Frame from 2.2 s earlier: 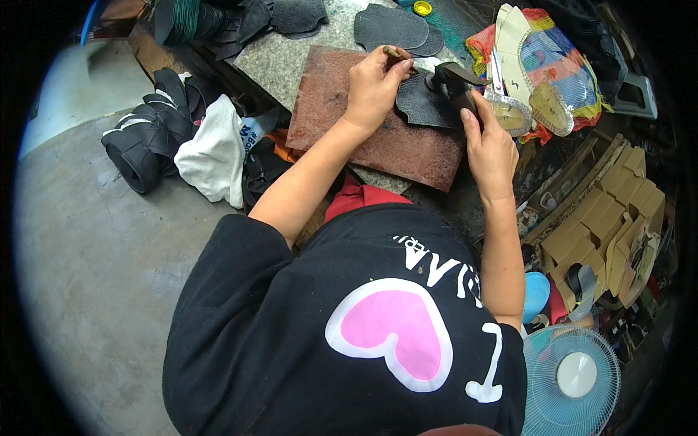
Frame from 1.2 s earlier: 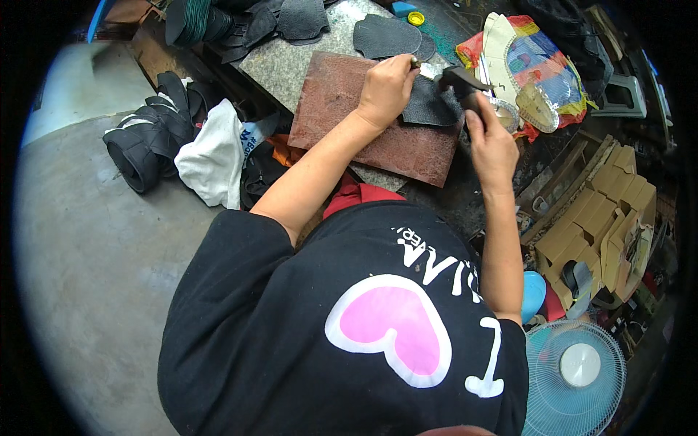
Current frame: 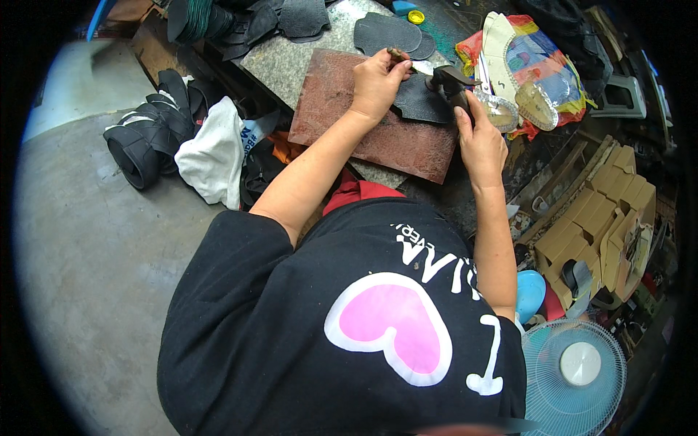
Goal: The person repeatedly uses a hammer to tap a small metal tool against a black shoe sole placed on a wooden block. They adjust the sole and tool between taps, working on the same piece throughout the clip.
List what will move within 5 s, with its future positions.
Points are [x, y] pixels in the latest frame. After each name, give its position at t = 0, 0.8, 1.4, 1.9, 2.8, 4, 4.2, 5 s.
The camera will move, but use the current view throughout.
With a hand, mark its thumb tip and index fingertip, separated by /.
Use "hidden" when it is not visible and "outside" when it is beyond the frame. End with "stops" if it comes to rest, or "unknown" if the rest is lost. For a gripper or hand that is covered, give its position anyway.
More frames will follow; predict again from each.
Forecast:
claw hammer with wooden handle: [458, 97] [463, 102] [463, 103] [462, 99] [552, 94] [466, 106] [466, 106] [475, 107]
small metal punch tool: [398, 58] [406, 55] [408, 69] [400, 58] [433, 67] [405, 56] [405, 56] [427, 65]
left hand: [409, 62]/[408, 60] [409, 61]/[408, 58] [417, 70]/[415, 65] [410, 61]/[409, 59] [430, 72]/[429, 69] [415, 61]/[415, 60] [416, 63]/[416, 61] [426, 68]/[424, 61]
right hand: [458, 110]/[468, 95] [463, 116]/[472, 100] [462, 115]/[473, 99] [462, 112]/[473, 95] [521, 101]/[534, 76] [467, 118]/[479, 106] stops

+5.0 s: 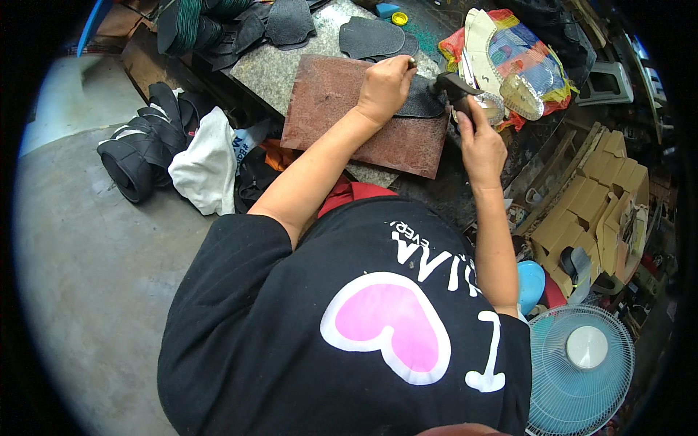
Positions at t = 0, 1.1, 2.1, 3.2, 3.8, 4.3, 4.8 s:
claw hammer with wooden handle: [460, 102] [456, 107] [476, 98] [472, 99] [472, 98] [471, 106] [469, 104]
small metal punch tool: [411, 64] [413, 65] [425, 69] [424, 67] [411, 60] [428, 67] [414, 60]
left hand: [411, 67]/[408, 61] [415, 66]/[411, 62] [426, 73]/[421, 66] [427, 74]/[424, 66] [419, 66]/[415, 60] [429, 69]/[423, 66] [421, 65]/[420, 64]
right hand: [458, 115]/[468, 99] [457, 119]/[467, 104] [476, 106]/[486, 90] [467, 112]/[477, 99] [475, 107]/[485, 95] [468, 118]/[479, 104] [472, 114]/[485, 100]

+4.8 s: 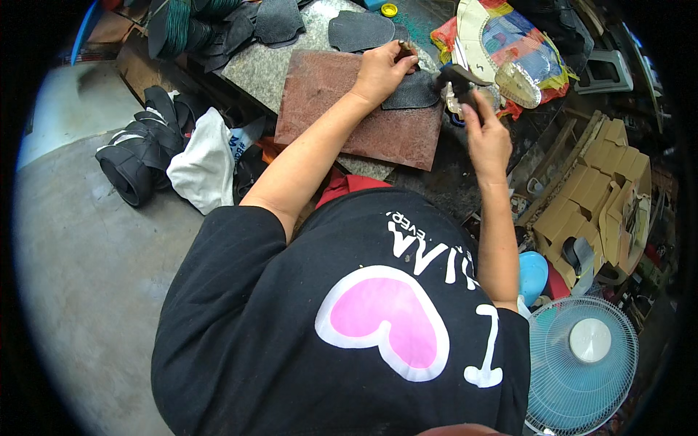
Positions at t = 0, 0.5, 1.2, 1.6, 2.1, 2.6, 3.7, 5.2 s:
claw hammer with wooden handle: [464, 94] [564, 100] [461, 100] [477, 91] [462, 107] [617, 149] [473, 105] [464, 108]
small metal punch tool: [406, 51] [427, 63] [411, 53] [432, 67] [413, 55] [413, 54] [429, 61] [421, 58]
left hand: [413, 56]/[412, 55] [428, 67]/[423, 62] [418, 60]/[416, 56] [433, 71]/[429, 66] [420, 60]/[418, 59] [422, 60]/[420, 59] [430, 67]/[426, 62] [428, 64]/[426, 63]
right hand: [467, 104]/[480, 89] [527, 102]/[550, 78] [462, 111]/[472, 98] [496, 107]/[503, 88] [459, 117]/[471, 106] [606, 162]/[599, 126] [469, 116]/[481, 102] [462, 119]/[474, 106]

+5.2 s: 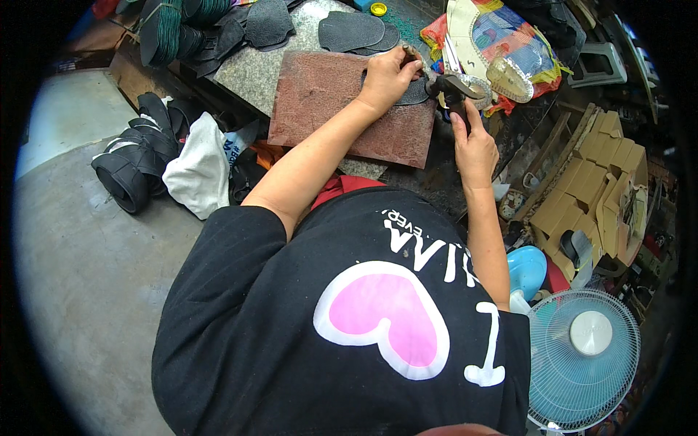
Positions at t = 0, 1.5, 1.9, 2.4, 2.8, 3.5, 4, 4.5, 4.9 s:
claw hammer with wooden handle: [456, 105] [455, 107] [456, 107] [455, 108] [454, 108] [447, 102] [448, 98] [450, 100] [464, 88]
small metal punch tool: [411, 57] [392, 42] [391, 61] [408, 57] [415, 57] [385, 48] [388, 53] [399, 56] [419, 64]
black leather sole piece: [396, 86] [396, 86] [411, 110] [415, 115] [416, 112] [415, 101] stops
left hand: [418, 62]/[416, 61] [397, 54]/[389, 46] [403, 77]/[393, 63] [408, 78]/[402, 62] [412, 73]/[407, 59] [394, 53]/[393, 52] [398, 59]/[398, 55] [404, 63]/[402, 56] [415, 71]/[418, 63]
right hand: [454, 116]/[465, 102] [454, 119]/[465, 109] [454, 119]/[467, 108] [453, 119]/[466, 107] [452, 119]/[465, 107] [445, 112]/[458, 98] [445, 108]/[457, 92] [447, 109]/[461, 93] [466, 96]/[482, 76]

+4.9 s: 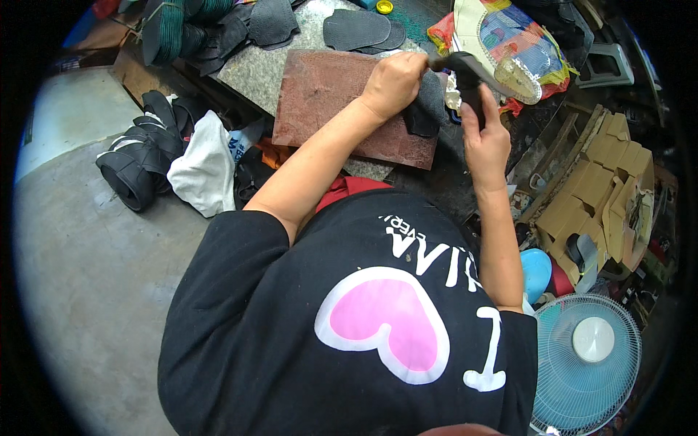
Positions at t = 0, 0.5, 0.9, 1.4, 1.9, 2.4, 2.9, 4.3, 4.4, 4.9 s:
claw hammer with wooden handle: [471, 89] [469, 98] [452, 110] [451, 112] [407, 147] [408, 148] [408, 148] [449, 114] [464, 101] [520, 91]
small metal punch tool: [425, 63] [419, 59] [393, 55] [385, 29] [410, 51] [400, 53] [409, 53] [403, 57] [417, 60] [429, 64]
left hand: [422, 71]/[425, 63] [420, 69]/[417, 62] [399, 55]/[401, 54] [393, 38]/[392, 39] [409, 70]/[403, 59] [418, 71]/[408, 61] [411, 72]/[405, 60] [412, 62]/[410, 59] [420, 68]/[418, 61] [425, 72]/[425, 63]
right hand: [473, 97]/[490, 77] [459, 110]/[472, 94] [447, 125]/[462, 109] [448, 128]/[460, 111] [422, 149]/[423, 133] [441, 79]/[439, 80] [433, 82]/[440, 82] [450, 124]/[457, 111] [469, 113]/[475, 98] [513, 110]/[520, 94]

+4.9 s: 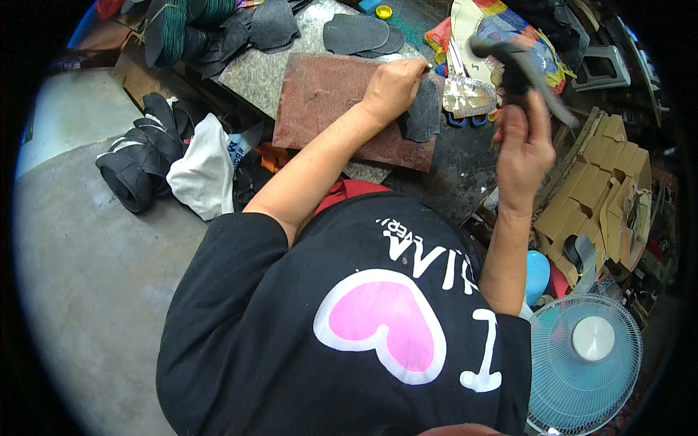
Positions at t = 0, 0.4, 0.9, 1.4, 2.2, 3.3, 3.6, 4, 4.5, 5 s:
claw hammer with wooden handle: [516, 93] [454, 110] [450, 115] [450, 115] [548, 102] [395, 154] stops
small metal punch tool: [426, 68] [409, 65] [390, 49] [398, 59] [429, 71] [367, 48] [402, 64] [402, 72] [397, 71] [403, 66]
black leather sole piece: [419, 107] [419, 107] [419, 107] [419, 107] [419, 107] [425, 120] [428, 125] [427, 128] [428, 124] [420, 117]
left hand: [423, 75]/[423, 67] [411, 69]/[410, 64] [397, 53]/[398, 51] [408, 66]/[408, 63] [422, 77]/[427, 67] [368, 43]/[372, 44] [416, 81]/[414, 75] [419, 98]/[413, 83] [414, 96]/[406, 81] [408, 84]/[402, 72]
right hand: [509, 112]/[516, 96] [454, 123]/[465, 110] [449, 128]/[461, 116] [450, 130]/[458, 120] [520, 119]/[527, 96] [433, 96]/[434, 98] [438, 101]/[434, 103] [444, 100]/[435, 101] [444, 99]/[437, 100] [430, 95]/[436, 94]

